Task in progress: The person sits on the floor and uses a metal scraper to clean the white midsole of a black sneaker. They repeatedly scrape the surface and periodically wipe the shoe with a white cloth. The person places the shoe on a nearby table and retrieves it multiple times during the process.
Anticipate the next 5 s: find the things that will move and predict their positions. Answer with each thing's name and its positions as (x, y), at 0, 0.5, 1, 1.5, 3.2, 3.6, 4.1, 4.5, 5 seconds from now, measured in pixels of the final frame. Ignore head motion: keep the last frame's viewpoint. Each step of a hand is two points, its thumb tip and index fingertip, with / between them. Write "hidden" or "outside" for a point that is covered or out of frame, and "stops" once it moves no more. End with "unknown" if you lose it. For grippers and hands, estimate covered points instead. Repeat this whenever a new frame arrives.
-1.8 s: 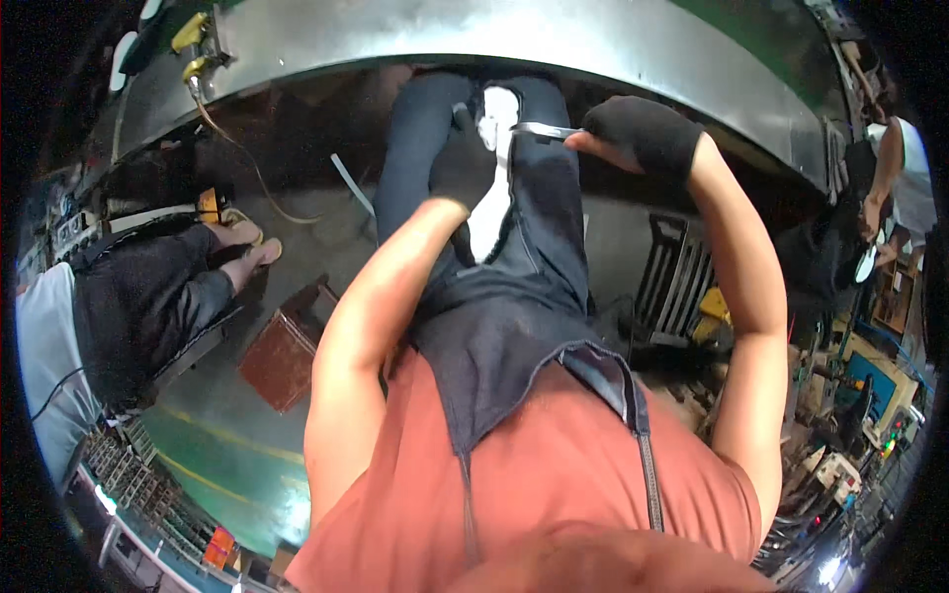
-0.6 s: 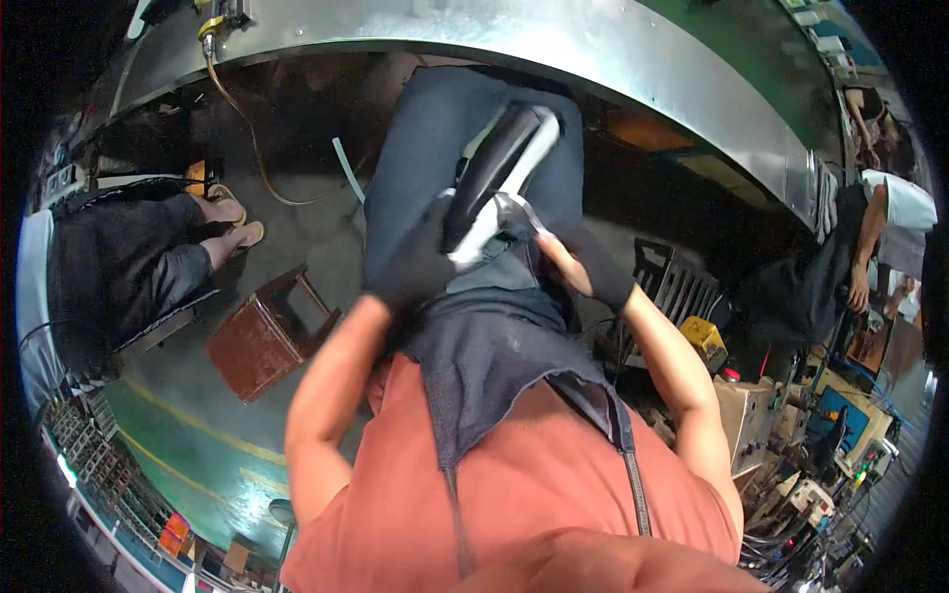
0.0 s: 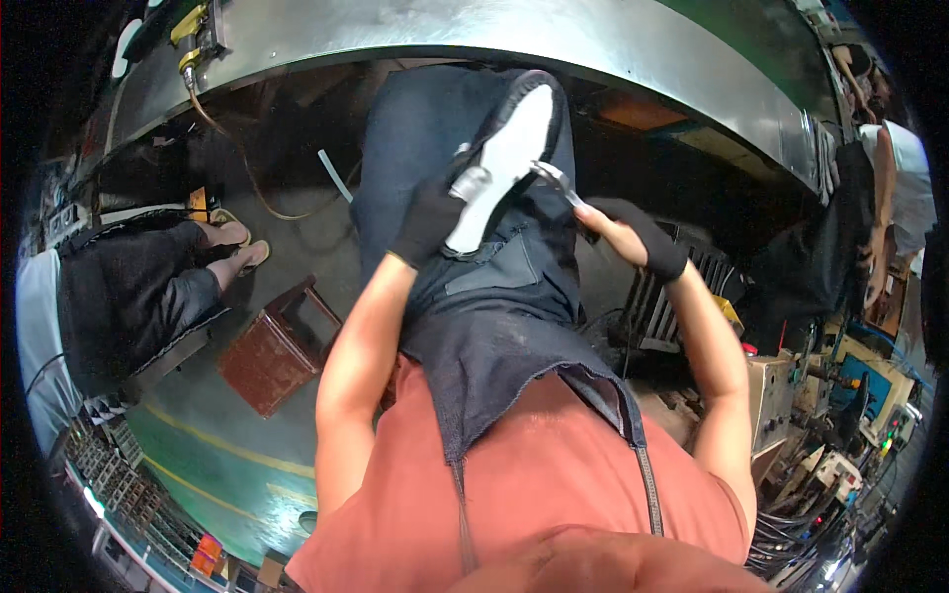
metal lasting pliers: (566, 193) (544, 199) (523, 198) (550, 173) (541, 187) (534, 174) hidden hidden hidden
black shoe with white sole: (504, 163) (504, 154) (489, 148) (508, 158) outside stops
left hand: (485, 190)/(473, 157) (500, 172)/(468, 142) (472, 158)/(474, 120) (521, 182)/(495, 128) (554, 36)/(564, 17) (432, 202)/(438, 222) (438, 209)/(442, 227) (437, 194)/(446, 206) (439, 190)/(445, 201)
right hand: (580, 211)/(581, 228) (552, 202)/(567, 218) (532, 226)/(544, 223) (554, 189)/(567, 191) (550, 185)/(524, 218) (543, 171)/(527, 216) (540, 181)/(527, 197) (538, 157)/(533, 175) (534, 163)/(524, 182)

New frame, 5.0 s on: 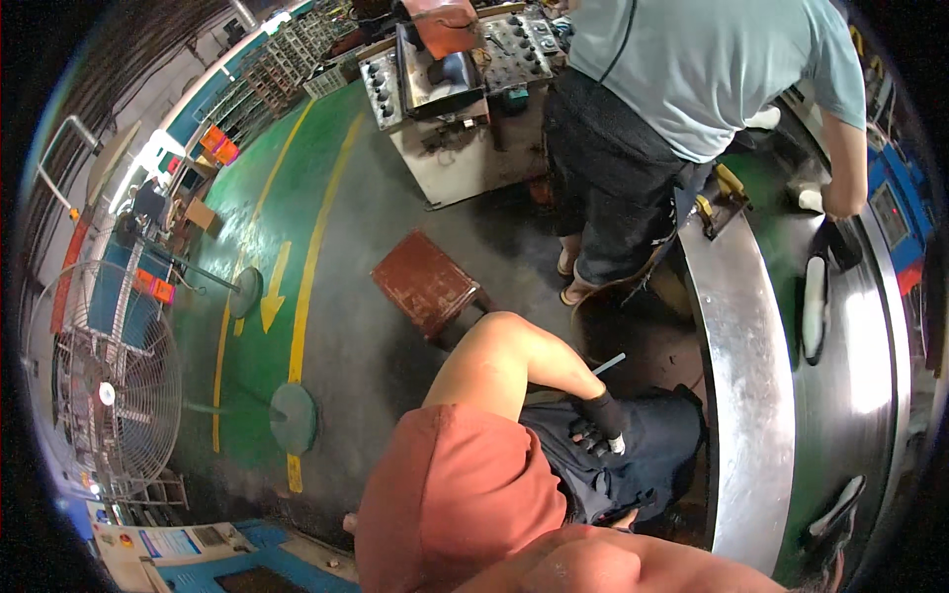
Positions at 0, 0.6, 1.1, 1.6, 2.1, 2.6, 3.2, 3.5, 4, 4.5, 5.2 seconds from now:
metal lasting pliers: hidden (630, 508) (647, 502) (655, 498) (636, 540) (645, 518) (657, 513) (663, 511) (671, 507) (656, 502) (622, 513)
black shoe with white sole: (814, 307) (814, 307) (816, 306) (821, 329) (636, 455) (654, 484) (564, 491) (559, 512) (632, 480) stops
left hand: (625, 457)/(615, 460) (648, 458)/(647, 456) (825, 289)/(829, 259) (827, 341)/(820, 329) (670, 453)/(698, 445) (727, 466)/(703, 495) (548, 535)/(631, 475) (571, 526)/(632, 486) (662, 485)/(672, 460) (634, 489)/(656, 475) (618, 481)/(629, 466)
right hand: (643, 502)/(625, 498) (633, 513)/(605, 513) (648, 506)/(613, 508) (659, 501)/(642, 495) (634, 549)/(609, 530) (651, 519)/(631, 501) (518, 526)/(541, 516) (518, 531)/(539, 523) (683, 510)/(654, 512) (652, 511)/(649, 527) (623, 521)/(601, 527)

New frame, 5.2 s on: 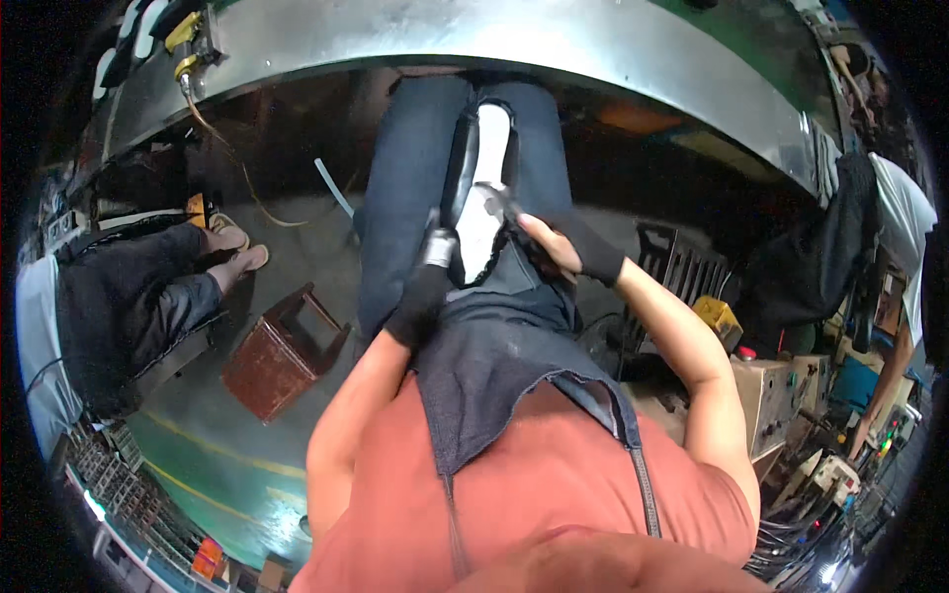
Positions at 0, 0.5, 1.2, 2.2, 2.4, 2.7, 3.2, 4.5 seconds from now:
metal lasting pliers: (513, 215) (507, 217) (562, 240) (469, 266) (516, 211) (546, 199) (578, 189) (528, 184)
black shoe with white sole: (482, 190) (495, 174) (491, 184) (470, 156) (484, 165) (509, 180) (505, 171) outside
left hand: (458, 217)/(449, 195) (496, 234)/(465, 198) (468, 189)/(464, 174) (473, 160)/(433, 130) (463, 169)/(464, 135) (519, 227)/(477, 148) (530, 158)/(497, 136) outside
right hand: (522, 218)/(527, 243) (512, 238)/(515, 241) (572, 252)/(554, 284) (486, 283)/(519, 263) (525, 225)/(530, 231) (559, 213)/(575, 221) (589, 205)/(606, 215) (538, 182)/(512, 211)

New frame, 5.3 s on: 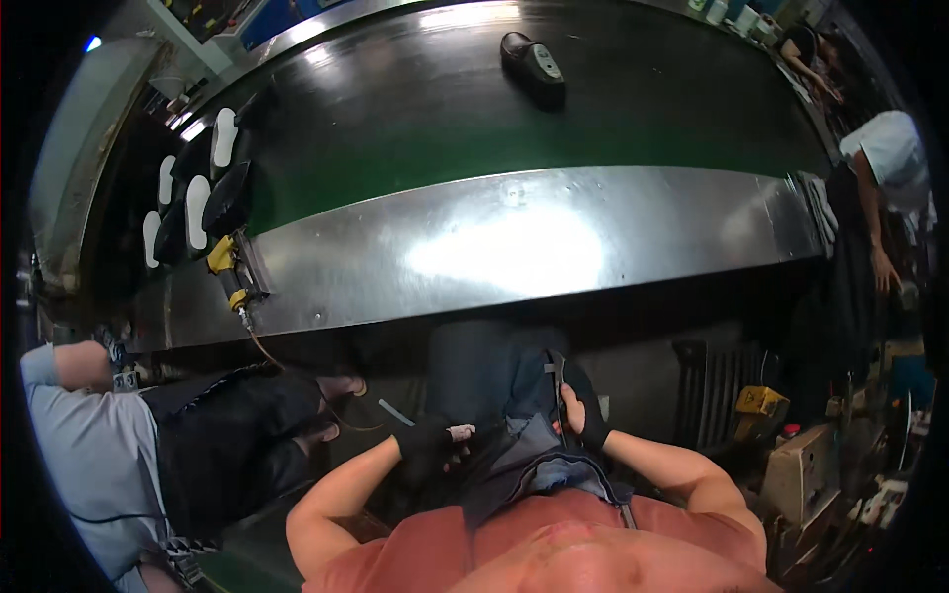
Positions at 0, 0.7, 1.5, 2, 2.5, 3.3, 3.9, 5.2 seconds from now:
metal lasting pliers: (558, 382) (550, 382) (542, 382) (540, 378) (536, 369) (599, 427) (552, 483) hidden
black shoe with white sole: hidden hidden (363, 104) (363, 104) (384, 116) (495, 441) (527, 457) (556, 488)
left hand: (469, 430)/(473, 440) (470, 432)/(480, 429) (473, 438)/(475, 447) (390, 169)/(372, 159) (380, 136)/(347, 132) (479, 418)/(477, 394) (507, 427)/(549, 417) (538, 503)/(524, 466)
right hand: (567, 383)/(552, 401) (568, 364)/(556, 372) (545, 384)/(547, 379) (546, 384)/(551, 399) (539, 371)/(542, 382) (601, 441)/(587, 461) (561, 478)/(540, 489) (587, 528)/(584, 502)

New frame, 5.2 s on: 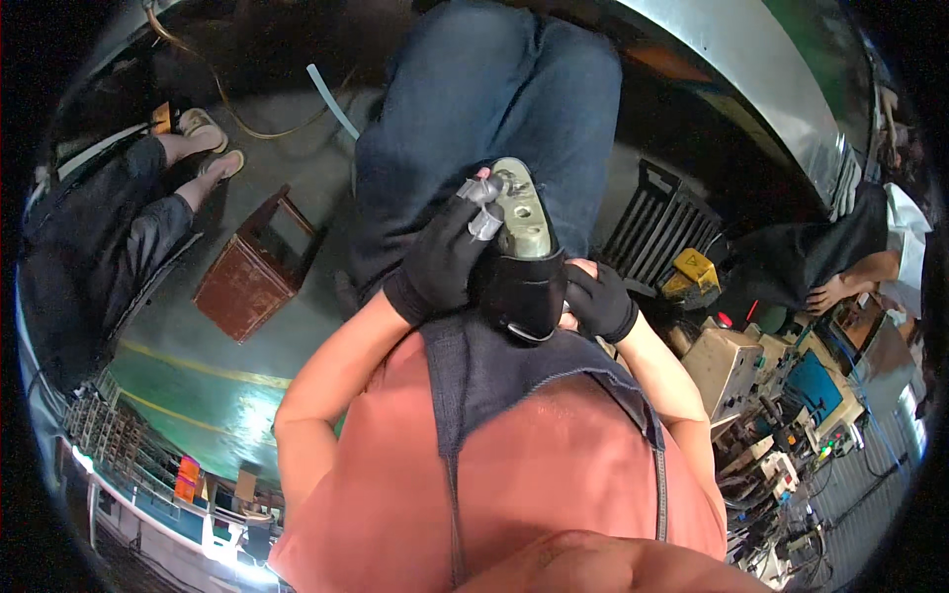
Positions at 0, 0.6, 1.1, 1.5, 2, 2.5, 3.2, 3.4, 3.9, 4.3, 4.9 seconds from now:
metal lasting pliers: hidden (578, 192) (592, 89) (546, 129) (547, 151) (508, 181) (628, 230) (605, 214) (557, 177) (558, 174) (567, 167)
black shoe with white sole: (522, 252) (518, 117) (511, 118) (501, 123) (501, 117) (509, 101) (417, 151) (521, 122) (542, 125) (508, 105) (519, 130)
left hand: (500, 265)/(500, 203) (517, 154)/(489, 84) (501, 138)/(483, 88) (501, 83)/(497, 72) (510, 165)/(491, 113) (490, 169)/(489, 151) (458, 145)/(444, 62) (525, 140)/(510, 83) (525, 198)/(501, 136) (511, 137)/(473, 88) (506, 107)/(512, 107)
right hand: (548, 321)/(554, 284) (587, 173)/(566, 184) (601, 97)/(602, 128) (563, 149)/(576, 167) (557, 171)/(559, 192) (534, 205)/(534, 200) (623, 251)/(621, 254) (613, 246)/(607, 258) (574, 197)/(601, 195) (585, 191)/(600, 187) (581, 199)/(594, 199)

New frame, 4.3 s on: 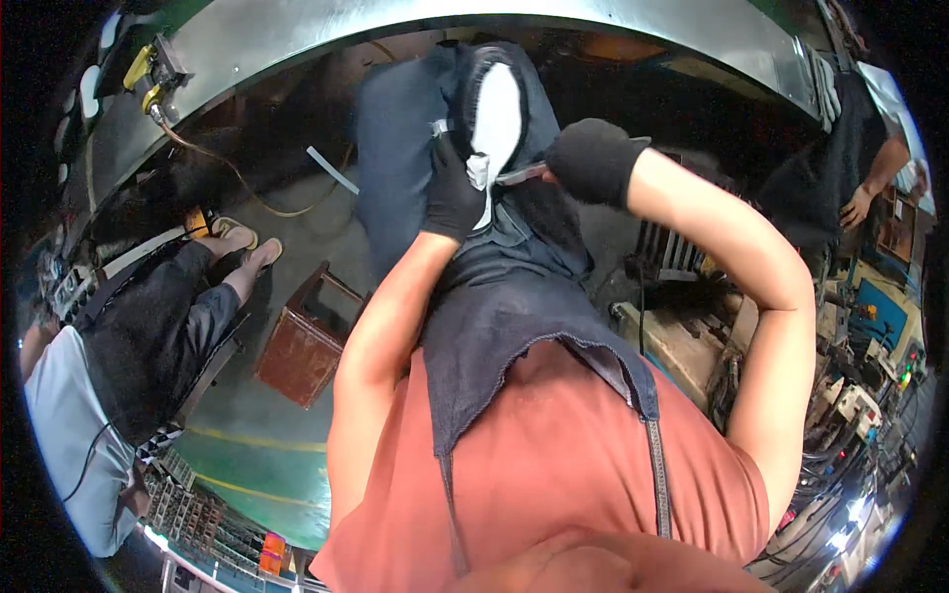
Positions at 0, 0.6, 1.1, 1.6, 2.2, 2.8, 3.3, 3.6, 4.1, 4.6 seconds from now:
metal lasting pliers: (526, 173) (532, 165) (490, 184) (547, 169) (541, 159) (532, 102) (543, 158) (521, 162) (520, 130) (532, 121)
black shoe with white sole: (488, 136) (506, 155) (492, 143) (495, 151) outside stops
left hand: (484, 158)/(441, 129) (468, 135)/(480, 134) (506, 155)/(482, 123) (509, 193)/(465, 116) outside (420, 139)/(430, 158) (446, 208)/(452, 226) (443, 220)/(448, 218) outside outside
right hand: (553, 180)/(568, 172) (550, 186)/(570, 185) (529, 203)/(553, 183) (562, 188)/(560, 199) (549, 160)/(543, 164) (540, 103)/(533, 100) (549, 157)/(532, 189) (530, 160)/(520, 185) (524, 124)/(519, 155) (540, 121)/(527, 143)

